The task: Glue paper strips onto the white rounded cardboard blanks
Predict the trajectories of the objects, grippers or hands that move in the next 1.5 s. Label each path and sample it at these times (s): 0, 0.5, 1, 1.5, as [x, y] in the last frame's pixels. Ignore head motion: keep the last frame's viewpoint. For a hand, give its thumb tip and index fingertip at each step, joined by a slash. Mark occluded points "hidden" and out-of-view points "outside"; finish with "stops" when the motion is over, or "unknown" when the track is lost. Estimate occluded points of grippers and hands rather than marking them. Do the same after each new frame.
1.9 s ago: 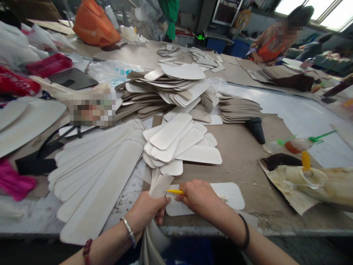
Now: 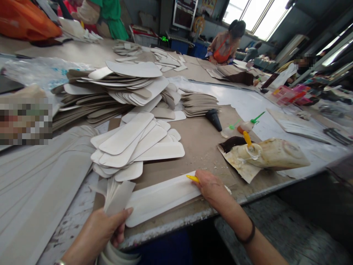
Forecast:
yellow-handled glue brush: [202, 182] [214, 179] [220, 185] [209, 175]
bundle of paper strips: [114, 210] [112, 212] [96, 220] [68, 218]
white rounded cardboard blank: [164, 198] [164, 198] [165, 199] [153, 194]
left hand: [136, 205]/[123, 232] [135, 205]/[122, 234] [122, 210]/[103, 243] [98, 210]/[74, 244]
right hand: [195, 180]/[197, 181] [208, 176]/[208, 181] [201, 181]/[212, 188] [194, 167]/[202, 178]

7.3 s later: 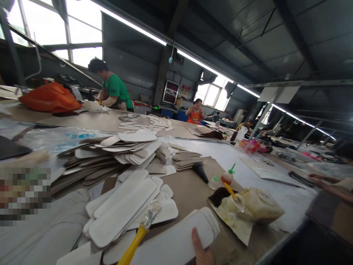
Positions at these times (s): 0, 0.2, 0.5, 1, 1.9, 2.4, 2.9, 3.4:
yellow-handled glue brush: hidden hidden hidden outside [228, 238] [170, 263] [187, 257] [211, 244]
stack of white cardboard blanks: [174, 244] [171, 250] [166, 263] stops
white rounded cardboard blank: [171, 241] [169, 247] [165, 258] stops

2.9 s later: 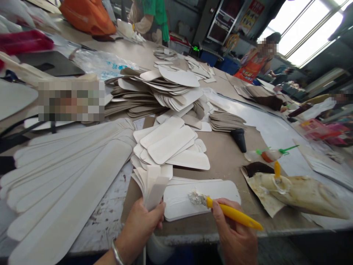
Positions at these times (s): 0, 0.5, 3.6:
yellow-handled glue brush: [225, 210] [258, 214] [246, 206]
right hand: [214, 205]/[213, 202] [247, 206]/[245, 202] [228, 207]/[230, 214]

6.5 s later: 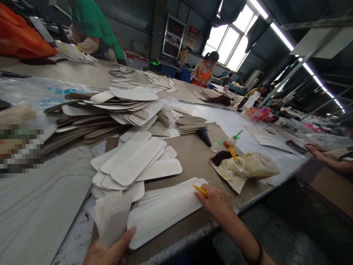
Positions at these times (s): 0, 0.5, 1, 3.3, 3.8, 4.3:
yellow-handled glue brush: [207, 194] [207, 196] [222, 194] hidden [191, 205] [178, 204]
bundle of paper strips: hidden hidden [106, 232] [120, 215] [124, 219] [123, 215]
white rounded cardboard blank: [168, 213] [168, 213] [169, 217] [146, 154] stops
paper strip: [168, 215] [167, 217] [170, 215] [146, 154] stops
right hand: [198, 192]/[200, 194] [205, 192]/[203, 195] [213, 188]/[212, 192] unknown

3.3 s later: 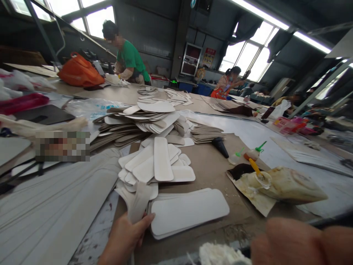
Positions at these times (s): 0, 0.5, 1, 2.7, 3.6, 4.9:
yellow-handled glue brush: hidden [201, 207] [189, 206] [202, 224] [223, 209] [169, 211]
bundle of paper strips: [137, 208] [140, 213] [139, 209] hidden [137, 211] [127, 228]

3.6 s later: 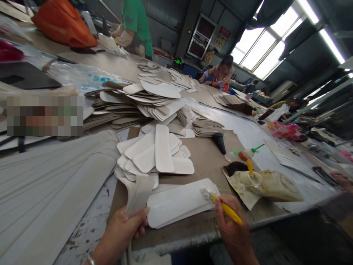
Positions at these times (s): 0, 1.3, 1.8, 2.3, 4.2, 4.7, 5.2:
yellow-handled glue brush: [223, 207] [174, 207] [212, 223] hidden [213, 206] [211, 204] [231, 211]
bundle of paper strips: [136, 200] [129, 221] [131, 234] [129, 209] [133, 205] stops
white rounded cardboard blank: [182, 202] [182, 202] [182, 202] [182, 202] [182, 202] [182, 202] [188, 212]
paper strip: hidden [148, 213] [181, 215] hidden [179, 212] [174, 212] [181, 214]
left hand: [152, 205]/[145, 218] [154, 219]/[155, 228] [155, 235]/[151, 247] [150, 209]/[144, 214] [155, 210]/[139, 230] unknown
right hand: [217, 199]/[215, 199] [167, 201]/[163, 213] [201, 205]/[199, 204] unknown

